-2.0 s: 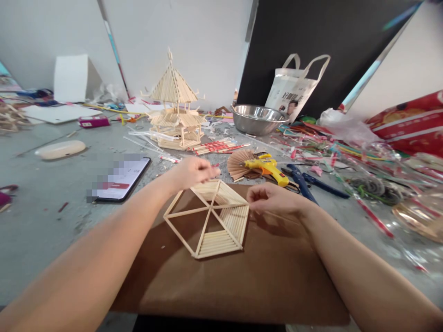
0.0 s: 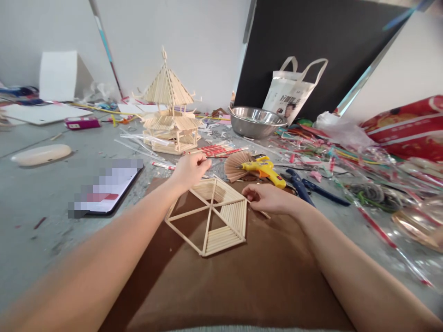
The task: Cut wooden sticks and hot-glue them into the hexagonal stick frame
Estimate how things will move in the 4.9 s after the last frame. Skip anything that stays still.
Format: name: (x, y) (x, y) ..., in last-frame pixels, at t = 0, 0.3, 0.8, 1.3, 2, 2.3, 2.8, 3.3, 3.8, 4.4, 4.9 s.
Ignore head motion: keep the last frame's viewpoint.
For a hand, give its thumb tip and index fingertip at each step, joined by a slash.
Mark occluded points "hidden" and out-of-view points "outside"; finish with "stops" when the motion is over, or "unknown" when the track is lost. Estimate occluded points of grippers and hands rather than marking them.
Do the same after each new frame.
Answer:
long wooden stick: (259, 208) (240, 191) (243, 208) (248, 212) (248, 213) (248, 213) (246, 213) (247, 214) (251, 208) (251, 177) (239, 144)
left hand: (210, 160)/(206, 169) (215, 167)/(211, 173) (230, 199)/(226, 202) (228, 224)/(223, 225) (223, 226)/(220, 227) (224, 226)/(219, 227) (223, 225)/(220, 226) (222, 224)/(222, 227) (227, 217)/(225, 222) (227, 184)/(226, 186) (221, 166)/(219, 171)
right hand: (253, 204)/(244, 199) (261, 199)/(254, 200) (270, 202)/(266, 203) (269, 207)/(267, 208) (267, 208)/(265, 209) (263, 209)/(263, 210) (238, 220)/(233, 221) (234, 221)/(229, 224) (237, 214)/(235, 216) (265, 171)/(261, 171) (295, 179)/(303, 187)

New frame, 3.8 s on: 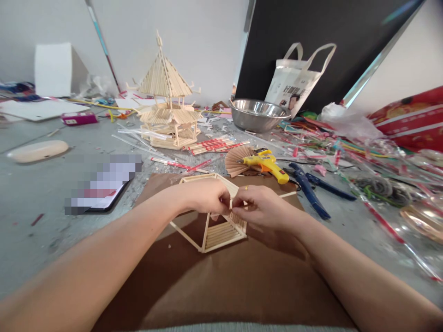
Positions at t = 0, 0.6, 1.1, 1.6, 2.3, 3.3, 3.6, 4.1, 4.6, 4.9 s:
long wooden stick: (252, 204) (252, 171) (239, 137) (239, 137) (246, 116) (280, 148) (283, 153) (251, 101) (270, 133) (271, 135)
blue pipe cutter: (305, 181) (305, 181) (302, 180) (303, 172) (288, 137) (279, 152) (285, 151) (255, 162) (246, 173) (246, 174)
left hand: (227, 213)/(224, 218) (227, 179)/(225, 181) (220, 160)/(218, 165) (221, 159)/(219, 164) (225, 154)/(225, 157) (243, 178)/(240, 182) (245, 181)/(243, 186) (225, 148)/(225, 155) (235, 164)/(232, 172) (237, 168)/(229, 176)
right hand: (237, 210)/(235, 212) (266, 164)/(262, 165) (297, 173)/(306, 181) (309, 182)/(315, 177) (288, 157)/(280, 153) (273, 166)/(267, 165) (275, 170)/(255, 163) (254, 180)/(253, 166) (251, 188)/(248, 167) (250, 189)/(248, 169)

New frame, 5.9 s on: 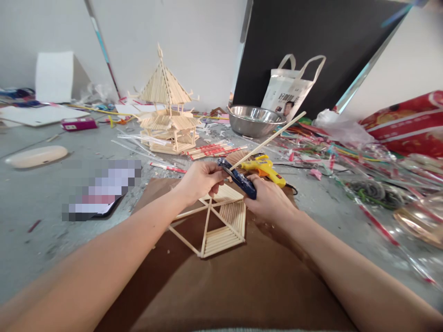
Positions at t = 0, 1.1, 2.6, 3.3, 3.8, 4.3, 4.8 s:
left hand: (230, 173)/(225, 181) (229, 172)/(229, 181) (228, 172)/(228, 180) (231, 172)/(228, 181) (230, 179)/(227, 188) (226, 182)/(225, 190) (227, 180)/(224, 189)
right hand: (246, 195)/(245, 185) (245, 195)/(242, 180) (245, 195)/(245, 194) (245, 197)/(240, 177) (246, 198)/(237, 175) (248, 198)/(238, 176) (247, 199)/(239, 184)

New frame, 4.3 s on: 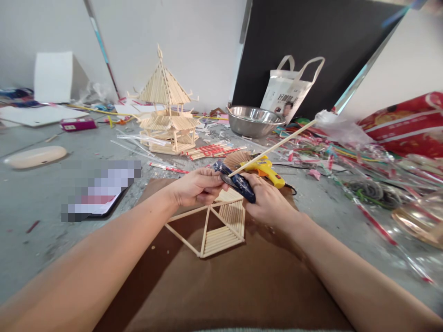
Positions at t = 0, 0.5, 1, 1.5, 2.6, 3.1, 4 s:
long wooden stick: (268, 150) (266, 150) (262, 147) (269, 145) (263, 146) (254, 149) (254, 149)
left hand: (225, 182)/(225, 191) (227, 180)/(223, 189) (231, 174)/(226, 185) (232, 175)/(228, 183) (231, 176)/(228, 185) (228, 176)/(226, 185) (226, 174)/(225, 184)
right hand: (247, 198)/(238, 177) (246, 199)/(239, 184) (244, 197)/(242, 189) (246, 196)/(239, 173) (246, 196)/(242, 184) (244, 196)/(244, 195) (242, 197)/(242, 191)

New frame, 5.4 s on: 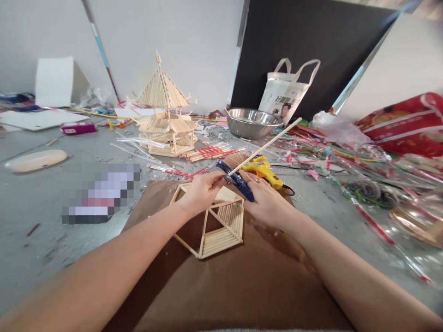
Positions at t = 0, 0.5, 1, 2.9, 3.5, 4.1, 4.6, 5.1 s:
long wooden stick: (262, 148) (264, 148) (274, 129) (248, 150) (266, 182) (267, 188) (264, 186) (268, 188)
blue pipe cutter: (239, 182) (239, 182) (274, 154) hidden (304, 186) stops
left hand: (228, 180)/(230, 183) (227, 177)/(227, 184) (225, 169)/(226, 177) (220, 170)/(222, 176) (235, 188)/(235, 194) (231, 192)/(226, 193) (228, 192)/(225, 188) (224, 193)/(226, 194)
right hand: (244, 198)/(236, 171) (243, 198)/(235, 171) (264, 180)/(263, 152) unknown

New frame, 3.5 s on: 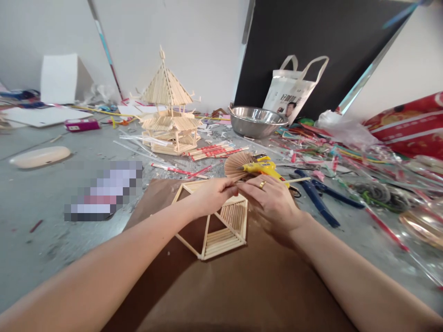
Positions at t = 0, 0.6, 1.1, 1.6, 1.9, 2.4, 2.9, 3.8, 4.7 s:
long wooden stick: (271, 183) (273, 189) (269, 187) (273, 189) (274, 190) (273, 188) (277, 191) (266, 197) (266, 197)
short wooden stick piece: hidden hidden hidden hidden hidden hidden (230, 212) (226, 226) (224, 224)
left hand: (240, 188)/(239, 194) (235, 192)/(229, 193) (231, 192)/(229, 188) (227, 193)/(230, 194) (225, 193)/(225, 195) (229, 193)/(228, 199) (233, 212)/(222, 219) (225, 231)/(217, 229) (220, 231)/(217, 229)
right hand: (244, 194)/(236, 187) (241, 194)/(236, 189) (242, 192)/(238, 186) (241, 192)/(243, 194) (241, 192)/(245, 195) (242, 194)/(245, 197) (246, 191)/(246, 195) (242, 199)/(243, 201) (242, 200)/(242, 202)

